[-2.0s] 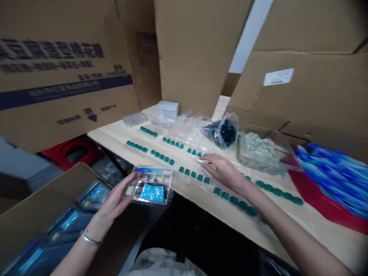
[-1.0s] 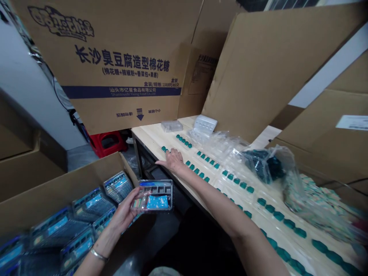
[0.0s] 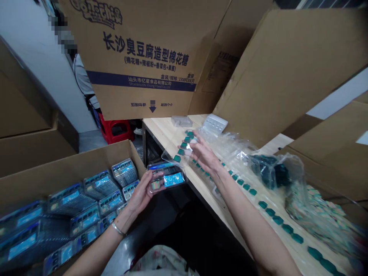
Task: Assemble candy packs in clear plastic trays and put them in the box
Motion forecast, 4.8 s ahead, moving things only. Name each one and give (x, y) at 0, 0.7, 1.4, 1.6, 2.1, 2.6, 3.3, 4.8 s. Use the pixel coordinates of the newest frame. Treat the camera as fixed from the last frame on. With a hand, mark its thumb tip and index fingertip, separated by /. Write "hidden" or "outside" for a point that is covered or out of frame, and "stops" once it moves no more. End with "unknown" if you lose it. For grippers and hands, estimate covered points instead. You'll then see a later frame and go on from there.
clear plastic tray with sachets and tube: (166, 178) (181, 181) (188, 200) (184, 192) (165, 149) (170, 145) stops
clear strip of green candies: (183, 146) (195, 171) (186, 188) (184, 184) (169, 146) (173, 142) stops
left hand: (153, 175)/(156, 170) (168, 179)/(174, 174) (177, 191)/(181, 184) (174, 188)/(176, 181) (160, 146)/(162, 148) (174, 141)/(166, 131) (211, 139)/(212, 140) (319, 229)/(322, 230)
right hand: (190, 144)/(192, 131) (207, 170)/(206, 158) (192, 185)/(189, 174) (198, 184)/(199, 172) (198, 160)/(198, 155) (266, 173)/(260, 173) (285, 206)/(277, 203) outside

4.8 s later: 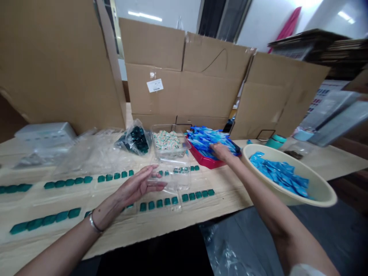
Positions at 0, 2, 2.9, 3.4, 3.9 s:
clear plastic tray: (171, 178) (172, 187) (165, 177) (166, 178) (147, 179)
blue and teal tube: hidden (176, 171) (165, 164) (166, 165) (149, 165)
blue patterned sachet: hidden (257, 149) (177, 178) (173, 181) (150, 182)
left hand: (153, 170)/(158, 166) (158, 180)/(163, 176) (155, 178)/(157, 172) (152, 177)/(156, 172) (130, 172)/(134, 170)
right hand: (213, 152)/(211, 149) (255, 148)/(256, 152) (183, 174)/(186, 169) (183, 173)/(184, 168) (168, 142)/(164, 143)

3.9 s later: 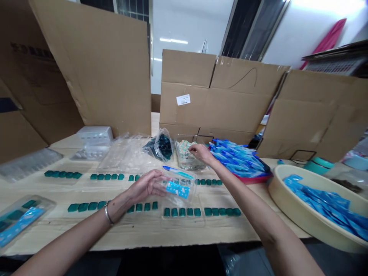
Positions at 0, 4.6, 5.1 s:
clear plastic tray: (175, 185) (169, 192) (170, 188)
blue patterned sachet: (178, 189) (175, 197) (175, 194)

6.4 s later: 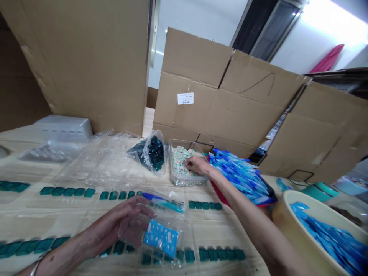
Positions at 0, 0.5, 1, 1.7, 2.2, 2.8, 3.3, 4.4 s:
right hand: (190, 168)/(186, 169) (189, 165)/(188, 164) (186, 170)/(185, 170) (187, 172)/(186, 170) (189, 168)/(189, 167) (185, 167)/(185, 166) (187, 167)/(183, 165) (182, 163)/(181, 161)

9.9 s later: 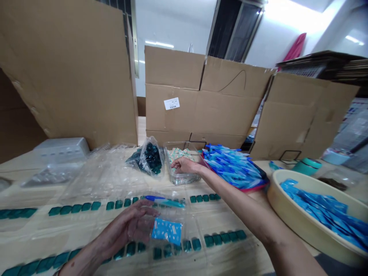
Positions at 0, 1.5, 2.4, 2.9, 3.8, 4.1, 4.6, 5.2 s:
clear plastic tray: (161, 221) (160, 219) (150, 210) (148, 214) (151, 216) (154, 215) (158, 220) (163, 215)
blue and teal tube: (164, 201) (164, 199) (145, 194) (144, 197) (146, 198) (147, 197) (154, 200) (165, 197)
blue patterned sachet: (167, 231) (167, 228) (158, 225) (153, 224) (161, 222) (164, 221) (167, 227) (171, 223)
small white and green packet: hidden hidden (143, 216) (144, 220) (139, 225) (139, 220) (141, 227) (143, 220)
left hand: (145, 210)/(152, 204) (146, 210)/(151, 202) (139, 201)/(146, 200) (139, 203)/(146, 205) (139, 204)/(149, 203) (139, 202)/(150, 203) (141, 204)/(153, 203) (145, 206)/(154, 200)
right hand: (175, 173)/(172, 169) (177, 170)/(175, 167) (142, 216)/(143, 213) (143, 214)/(143, 213) (140, 224)/(139, 226) (148, 202)/(150, 197) (160, 190)/(157, 190) (199, 163)/(194, 158)

